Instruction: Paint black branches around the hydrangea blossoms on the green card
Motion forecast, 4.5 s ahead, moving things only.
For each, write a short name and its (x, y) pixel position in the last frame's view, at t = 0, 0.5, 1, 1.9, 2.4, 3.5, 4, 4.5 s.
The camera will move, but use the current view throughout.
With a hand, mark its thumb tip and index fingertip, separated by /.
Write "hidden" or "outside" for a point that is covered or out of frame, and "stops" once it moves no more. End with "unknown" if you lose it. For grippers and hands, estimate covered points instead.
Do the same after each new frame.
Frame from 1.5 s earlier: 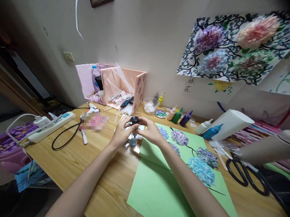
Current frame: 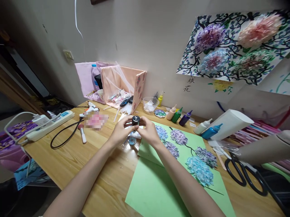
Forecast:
black paint bottle: (135, 122) (136, 124) (137, 125) (140, 121) (145, 120) (133, 124) (132, 135) (135, 126)
pointed nozzle cap: hidden hidden hidden (136, 129) (134, 124) (129, 113) (129, 120) (131, 117)
left hand: (138, 127)/(137, 119) (136, 128)/(138, 123) (137, 128)/(139, 123) (135, 120)/(137, 117) (138, 127)/(137, 121) (133, 120)/(133, 116) (129, 121)/(137, 123) (136, 123)/(137, 116)
right hand: (136, 127)/(134, 122) (135, 127)/(137, 126) (136, 128)/(139, 127) (136, 124)/(141, 123) (143, 115)/(147, 115) (128, 126)/(129, 123) (123, 137)/(129, 137) (129, 131)/(129, 128)

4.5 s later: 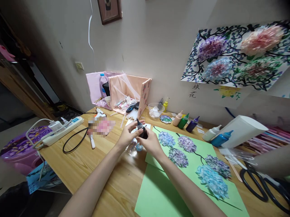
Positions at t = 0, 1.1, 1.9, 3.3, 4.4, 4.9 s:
left hand: (144, 130)/(145, 122) (145, 132)/(146, 126) (138, 126)/(142, 124) (137, 129)/(140, 126) stops
right hand: (137, 137)/(137, 134) (136, 137)/(137, 140) (133, 139)/(137, 140) (133, 140)/(138, 144) (130, 141)/(137, 143) (130, 140)/(136, 142)

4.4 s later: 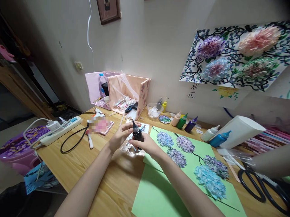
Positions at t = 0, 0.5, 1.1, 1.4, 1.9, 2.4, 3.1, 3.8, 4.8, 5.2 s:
black paint bottle: (138, 137) (137, 136) (136, 135) (137, 144) (138, 140) (139, 139) (138, 134) (160, 158) stops
pointed nozzle cap: (135, 127) (135, 128) (132, 128) (134, 131) (136, 131) (137, 131) (134, 127) (158, 149) stops
left hand: (133, 129)/(139, 124) (134, 129)/(139, 127) (135, 130)/(136, 127) (132, 132)/(139, 134) (134, 134)/(141, 133) (137, 134)/(143, 132) (136, 129)/(139, 126) (165, 156)/(165, 154) (165, 157)/(159, 149) (161, 153)/(165, 151)
right hand: (128, 141)/(134, 143) (128, 140)/(133, 142) (128, 137)/(131, 136) (126, 143)/(135, 150) (128, 145)/(134, 148) (130, 147)/(135, 144) (129, 137)/(133, 131) (152, 156)/(154, 148) (154, 156)/(154, 153) (153, 158)/(154, 147)

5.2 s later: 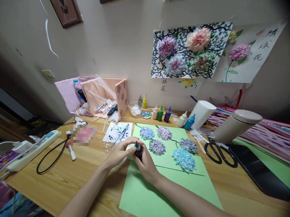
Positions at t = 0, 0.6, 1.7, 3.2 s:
pointed nozzle cap: (137, 146) (138, 144) (139, 143) (127, 110)
left hand: (137, 148)/(142, 145) (145, 149)/(142, 139) (143, 142)/(136, 144) (131, 111)/(129, 109)

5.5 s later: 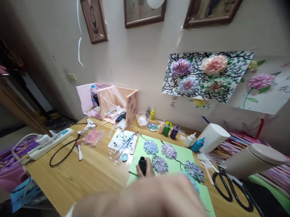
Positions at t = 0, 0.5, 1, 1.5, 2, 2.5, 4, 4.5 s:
black paint bottle: hidden (143, 166) (140, 162) (137, 159) (118, 139) (110, 137) (111, 137) (119, 142)
thin blue paintbrush: (127, 144) (127, 144) (127, 144) (127, 144) (127, 144) (127, 144) (127, 144) (134, 143)

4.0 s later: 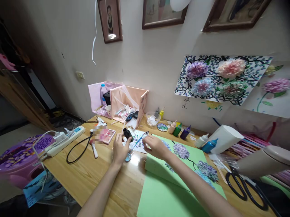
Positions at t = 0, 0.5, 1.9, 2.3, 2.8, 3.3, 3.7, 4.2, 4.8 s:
black paint bottle: (128, 134) (136, 139) (137, 140) (139, 145) stops
thin blue paintbrush: (139, 141) (148, 141) (160, 130) (162, 138) (153, 139) stops
left hand: (130, 136)/(127, 136) (138, 143)/(136, 138) (138, 144)/(137, 139) (139, 147)/(138, 142) (138, 148)/(137, 144) stops
right hand: (145, 143)/(143, 145) (151, 137)/(150, 137) (162, 129)/(159, 131) (163, 136)/(161, 136) (155, 139)/(153, 138) (153, 139)/(151, 140) (153, 139)/(151, 140) stops

